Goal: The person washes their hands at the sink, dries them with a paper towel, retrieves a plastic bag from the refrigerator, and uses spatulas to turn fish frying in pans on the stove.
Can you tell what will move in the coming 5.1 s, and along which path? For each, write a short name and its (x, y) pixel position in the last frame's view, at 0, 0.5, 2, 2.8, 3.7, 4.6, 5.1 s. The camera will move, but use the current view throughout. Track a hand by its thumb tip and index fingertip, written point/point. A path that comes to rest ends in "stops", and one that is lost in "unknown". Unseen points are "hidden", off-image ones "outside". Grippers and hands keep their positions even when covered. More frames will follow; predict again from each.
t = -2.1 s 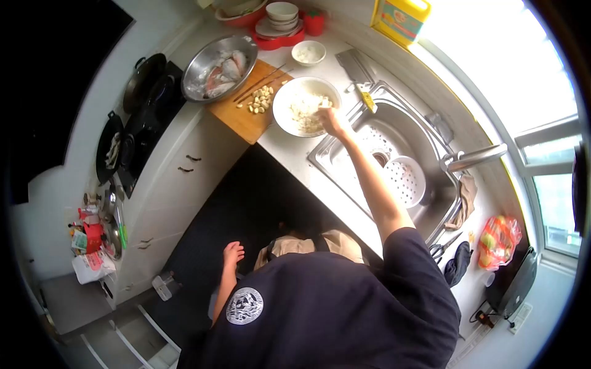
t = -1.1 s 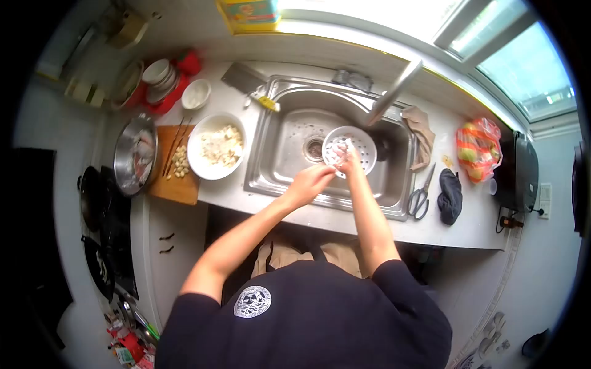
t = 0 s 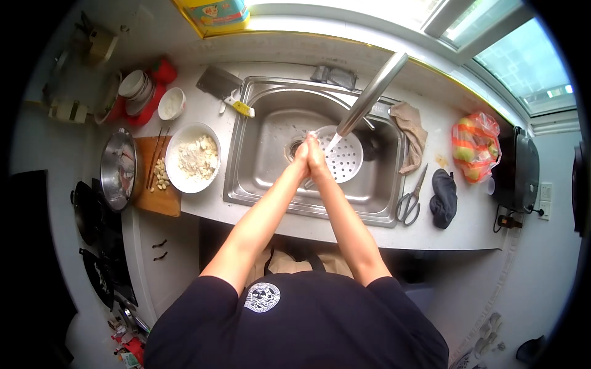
left hand: (306, 133)/(319, 139) (322, 155)/(329, 156) (309, 151)/(315, 153) (315, 150)/(319, 155) (324, 145)/(331, 152) (311, 136)/(320, 137) (320, 135)/(325, 141)
right hand: (302, 139)/(307, 134) (319, 143)/(326, 148) (310, 148)/(304, 152) (321, 155)/(309, 151) (319, 144)/(321, 140) (314, 162)/(315, 155) (332, 143)/(317, 141)

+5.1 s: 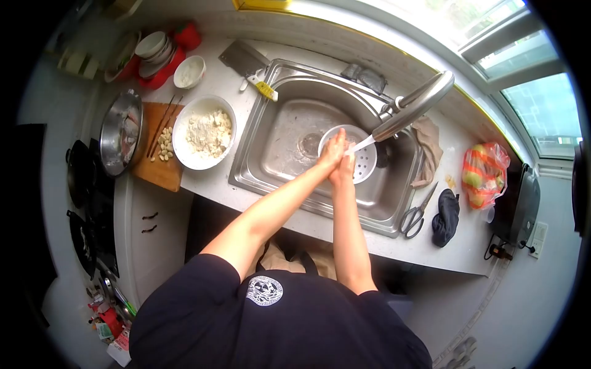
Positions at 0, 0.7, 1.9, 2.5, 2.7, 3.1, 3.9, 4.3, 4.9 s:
left hand: (343, 133)/(345, 140) (338, 152)/(338, 155) (341, 149)/(344, 148) (334, 149)/(332, 153) (336, 143)/(341, 151) (325, 151)/(331, 155) (340, 149)/(343, 159) (347, 162)/(343, 144) (356, 133)/(364, 144)
right hand: (353, 143)/(338, 138) (363, 152)/(348, 142) (370, 153)/(357, 139) (337, 150)/(332, 149) (336, 144)/(338, 147) (323, 156)/(325, 147) (338, 145)/(325, 150) (343, 140)/(331, 146) (367, 131)/(353, 136)

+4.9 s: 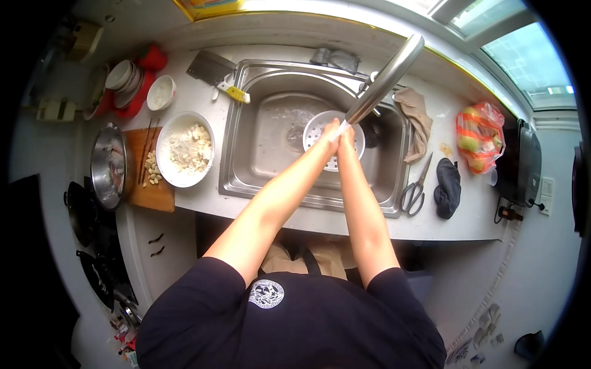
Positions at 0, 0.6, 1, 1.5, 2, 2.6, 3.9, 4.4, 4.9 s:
left hand: (337, 118)/(348, 128) (322, 138)/(318, 133) (336, 138)/(337, 143) (318, 126)/(328, 134) (319, 130)/(328, 133) (323, 132)/(331, 136) (305, 124)/(330, 128) (325, 134)/(327, 141) (302, 122)/(318, 123)
right hand: (347, 114)/(334, 121) (311, 124)/(311, 122) (321, 150)/(318, 145) (313, 139)/(309, 138) (319, 130)/(305, 134) (323, 130)/(309, 136) (324, 125)/(318, 120) (319, 145)/(314, 145) (319, 125)/(315, 125)

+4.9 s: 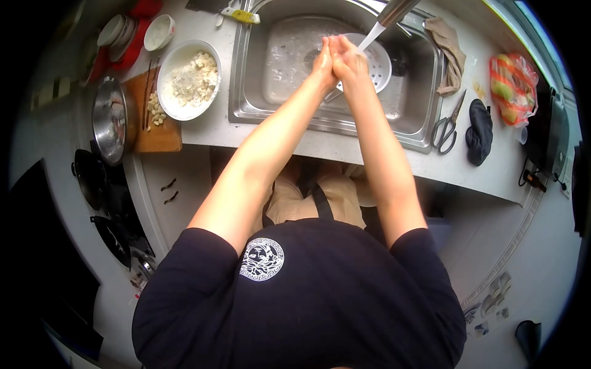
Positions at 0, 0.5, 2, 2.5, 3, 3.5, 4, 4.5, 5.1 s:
left hand: (322, 40)/(340, 42) (333, 40)/(346, 48) (320, 93)/(319, 75) (299, 129)/(287, 98) (243, 291)/(240, 287) (234, 304)/(233, 300) (265, 326)/(265, 324) (271, 358)/(270, 355) (308, 356)/(308, 354)
right hand: (341, 40)/(337, 41) (346, 36)/(336, 48) (371, 84)/(374, 79) (366, 80)/(363, 68) (210, 247)/(205, 241) (191, 269)/(191, 264) (216, 315)/(216, 313) (255, 353)/(258, 349) (285, 365)/(287, 361)

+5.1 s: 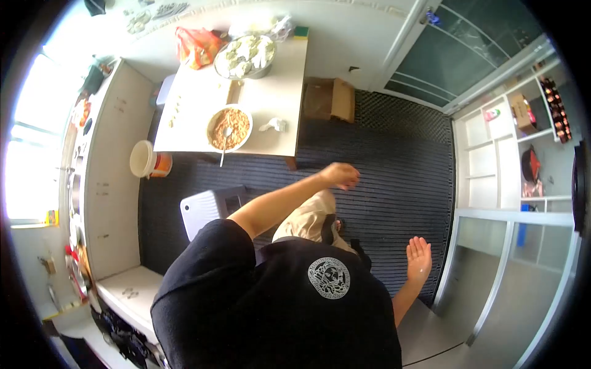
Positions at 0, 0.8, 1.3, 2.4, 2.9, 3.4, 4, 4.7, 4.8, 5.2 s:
crumpled white paper towel: (273, 125) (355, 87) (476, 148) (515, 285) (520, 284) (503, 312) (489, 332) (497, 322) (498, 320) (500, 309)
left hand: (355, 174)/(358, 176) (356, 83)/(354, 87) (476, 138)/(474, 149) (516, 269)/(511, 273) (519, 284)/(513, 293) (506, 306)/(507, 311) (493, 324)/(492, 328) (498, 322)/(494, 324) (497, 324)/(494, 328) (500, 312)/(498, 312)
right hand: (432, 245)/(421, 239) (433, 120)/(428, 122) (479, 156)/(480, 157) (514, 282)/(514, 287) (525, 288)/(519, 299) (497, 301)/(494, 307) (488, 323)/(488, 317) (502, 328)/(496, 330) (504, 319)/(500, 326) (474, 336)/(470, 339)

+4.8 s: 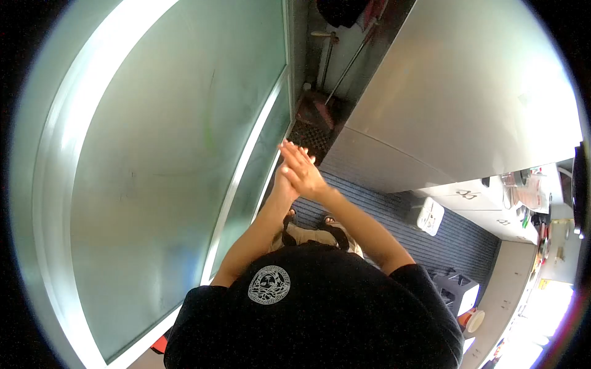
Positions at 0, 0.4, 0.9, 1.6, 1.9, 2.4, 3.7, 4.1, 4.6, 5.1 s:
crumpled white paper towel: (279, 158) (264, 176) hidden hidden hidden (361, 195) (380, 212) (379, 213) (388, 162) (365, 159)
gray lower refrigerator door: (379, 164) (379, 166) (375, 163) (384, 197) (392, 220) (396, 244) (404, 258) (408, 257) stops
translucent freezer drawer: hidden hidden hidden (372, 155) (372, 155) (372, 155) (390, 187) (393, 189) (396, 159) (377, 138)
left hand: (288, 152)/(298, 147) (259, 162)/(266, 166) (238, 189)/(245, 204) (270, 184)/(274, 188) (303, 185)/(305, 188) (365, 187)/(365, 191) (383, 198)/(386, 201) (383, 198)/(385, 202) (395, 153)/(396, 152) (370, 150)/(371, 153)
right hand: (283, 171)/(284, 146) (326, 136)/(331, 131) (335, 135)/(338, 128) (330, 220)/(329, 217) (368, 272)/(370, 273) (423, 287)/(433, 286) (430, 307)/(434, 305) (430, 310)/(433, 308) (429, 310)/(434, 310) (437, 304)/(442, 306)

